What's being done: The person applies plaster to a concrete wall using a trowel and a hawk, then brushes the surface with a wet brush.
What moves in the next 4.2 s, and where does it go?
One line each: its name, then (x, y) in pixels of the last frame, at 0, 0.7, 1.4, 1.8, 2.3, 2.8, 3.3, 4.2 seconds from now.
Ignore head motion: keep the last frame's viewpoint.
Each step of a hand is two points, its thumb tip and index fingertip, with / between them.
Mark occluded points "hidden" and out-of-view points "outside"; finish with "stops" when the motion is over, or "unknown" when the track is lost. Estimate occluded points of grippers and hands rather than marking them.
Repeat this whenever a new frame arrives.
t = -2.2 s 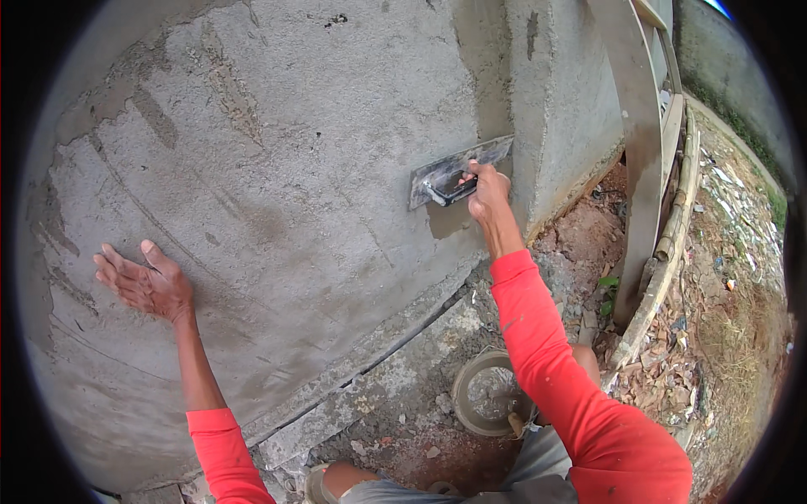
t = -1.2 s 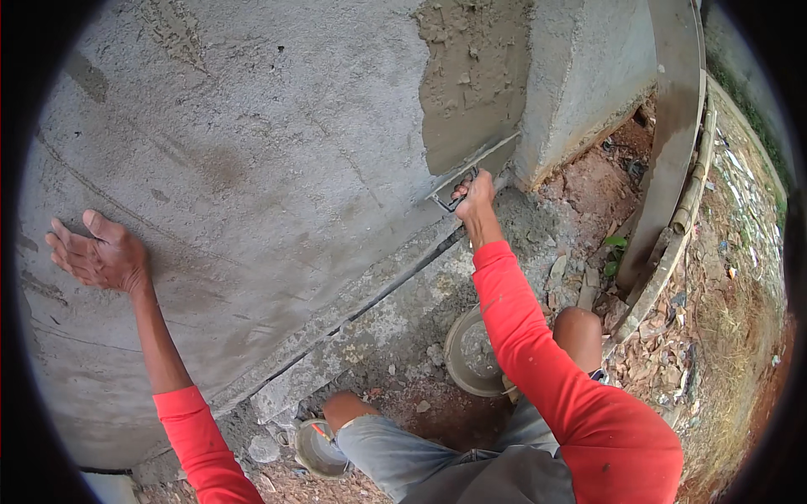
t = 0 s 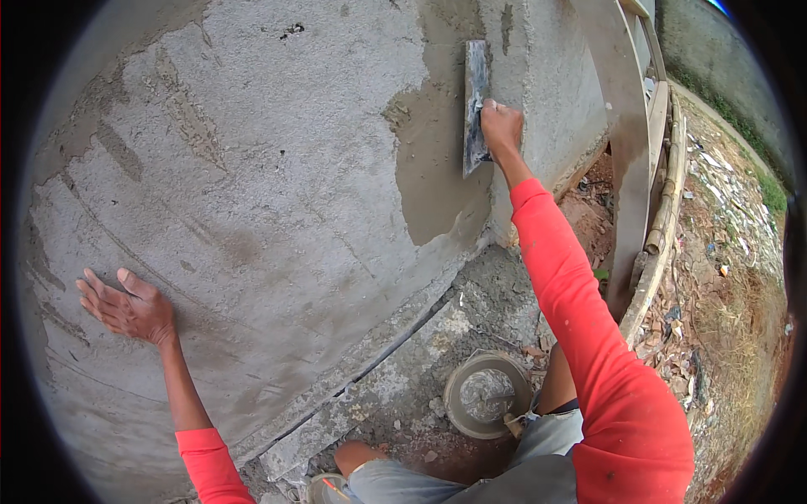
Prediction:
rectangular steel plastering trowel: (477, 107) (443, 143) (463, 33) (461, 52) (458, 17) (471, 71) (475, 131) (413, 233)
right hand: (488, 99)/(486, 113) (458, 137)/(453, 141) (481, 20)/(480, 36) (465, 45)/(465, 58) (465, 2)/(465, 17) (476, 64)/(476, 78) (483, 126)/(483, 136) (431, 218)/(435, 225)

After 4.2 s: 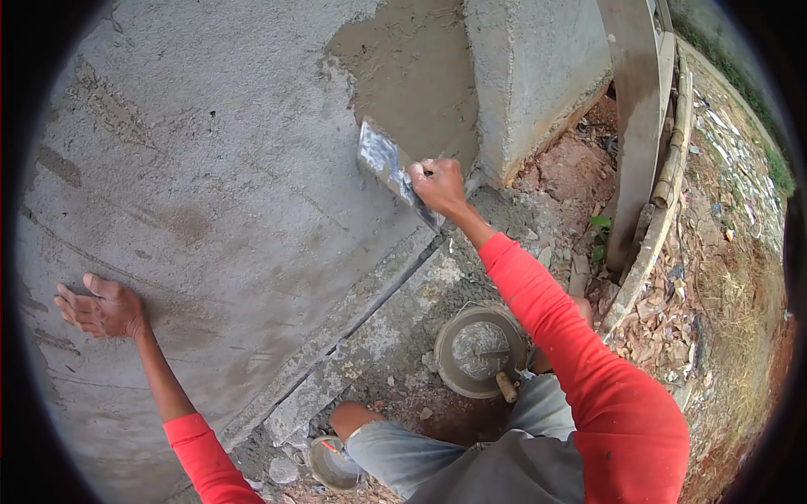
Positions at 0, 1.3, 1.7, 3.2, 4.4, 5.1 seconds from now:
rectangular steel plastering trowel: (398, 175) (391, 54) (312, 247) (382, 336) (401, 337) (470, 339)
small wooden-handled scooping trowel: (498, 368) (498, 368) (498, 368) (503, 346) (482, 375) (475, 365)
left hand: (86, 269)/(59, 282) (86, 267)/(62, 278) (102, 262)/(73, 265) (400, 354)/(402, 344) (402, 365)/(404, 354) (461, 365)/(470, 353)
right hand: (419, 158)/(424, 166) (408, 35)/(402, 52) (329, 231)/(344, 239) (515, 365)/(518, 357) (484, 377)/(492, 383) (486, 391)/(497, 399)

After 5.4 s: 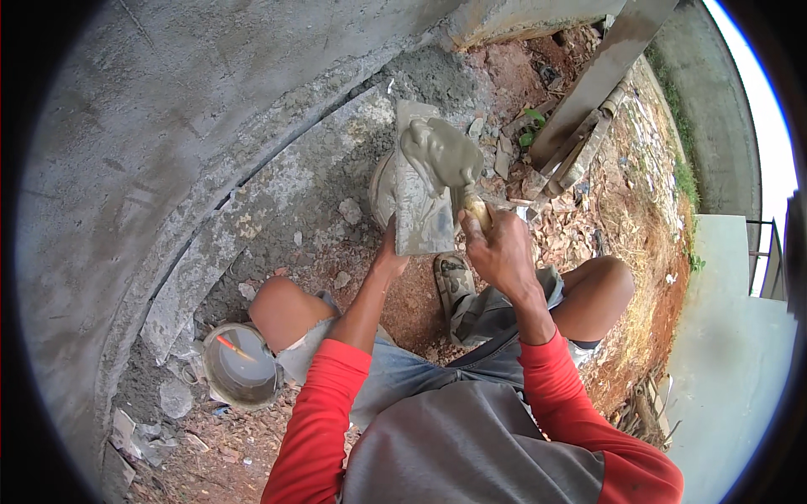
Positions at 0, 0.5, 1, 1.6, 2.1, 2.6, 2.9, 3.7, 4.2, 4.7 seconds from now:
rectangular steel plastering trowel: (422, 179) (384, 174) (383, 185) (411, 93) (402, 29) (404, 30) outside outside outside (414, 9)
small wooden-handled scooping trowel: (459, 174) (437, 220) (448, 218) stops
left hand: (416, 206)/(423, 197) (378, 210)/(383, 197) (370, 217)/(380, 204) unknown
right hand: (471, 213)/(481, 223) (458, 218)/(465, 219) (413, 189)/(381, 183) (434, 92)/(415, 77) (413, 26)/(405, 27) (417, 32)/(402, 42) (424, 6)/(412, 16) outside outside/(411, 3) (426, 12)/(417, 17)

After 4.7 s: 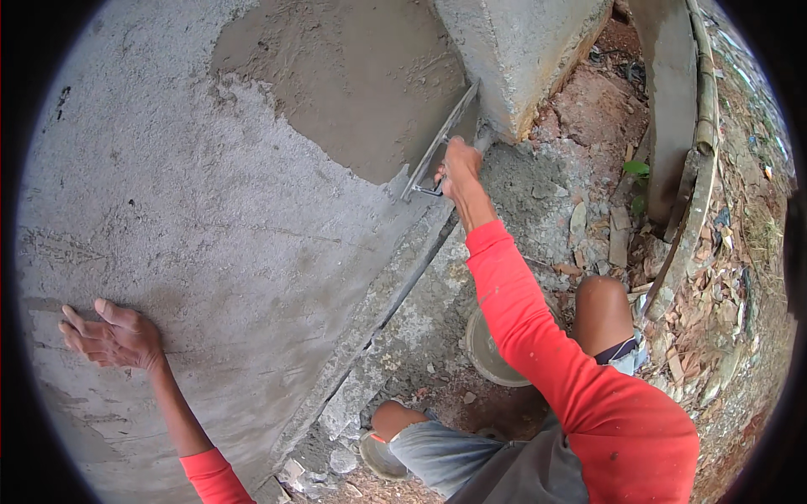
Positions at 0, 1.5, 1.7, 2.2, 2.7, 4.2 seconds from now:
rectangular steel plastering trowel: (441, 140) (427, 112) (406, 96) (345, 24) outside (311, 50)
right hand: (455, 134)/(450, 147) (444, 110)/(442, 118) (424, 87)/(421, 97) (371, 4)/(365, 18) outside (338, 14)/(352, 30)

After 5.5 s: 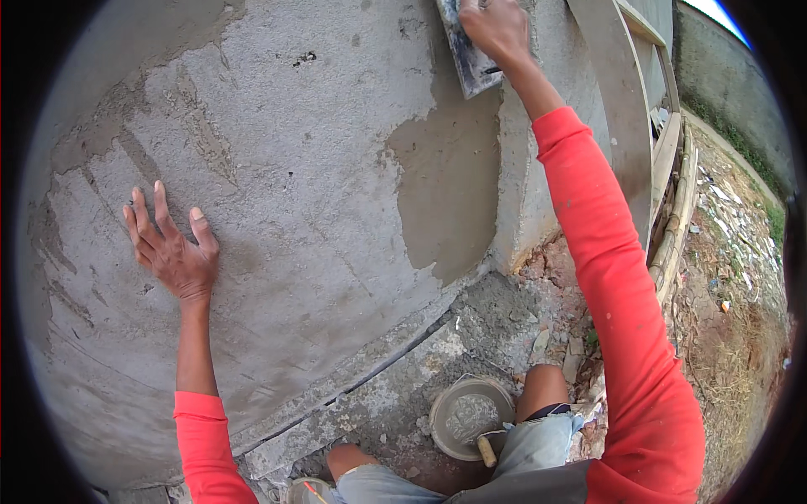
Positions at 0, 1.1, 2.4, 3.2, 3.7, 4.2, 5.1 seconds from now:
rectangular steel plastering trowel: (468, 31) (480, 79) (437, 241) (443, 261) (394, 171) (449, 287) (350, 262)
left hand: (189, 205)/(158, 176) (188, 202)/(154, 174) (188, 208)/(153, 181) (186, 208)/(152, 182) (176, 208)/(141, 188) (173, 203)/(132, 182) (183, 227)/(153, 195)
right hand: outside/(480, 11) (494, 65)/(489, 81) (449, 220)/(459, 225) (449, 242)/(459, 245) (450, 119)/(463, 126) (462, 281)/(468, 290) (370, 248)/(381, 258)

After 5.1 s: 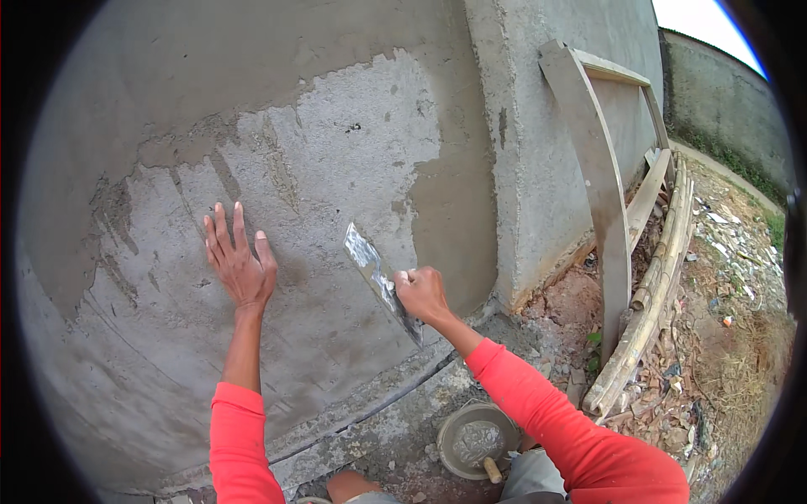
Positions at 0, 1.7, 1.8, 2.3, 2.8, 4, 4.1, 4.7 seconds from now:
rectangular steel plastering trowel: (383, 282) (402, 440) (403, 450) (412, 456) (471, 455) (479, 458) stops
small wooden-handled scooping trowel: (487, 459) (487, 459) (487, 459) (493, 455) (492, 446) (523, 461) (503, 482) (488, 488)
left hand: (256, 231)/(237, 200) (412, 469)/(415, 464) (402, 466)/(405, 459) (415, 465)/(418, 457) (470, 463)/(477, 458) (478, 463)/(484, 459) (481, 466)/(487, 463) (483, 472)/(490, 470)
right hand: (400, 271)/(408, 282) (505, 426)/(504, 422) (505, 443)/(510, 437) (499, 453)/(512, 445) (505, 477)/(508, 459) (551, 488)/(553, 482) (538, 499)/(536, 484) outside/(515, 492)

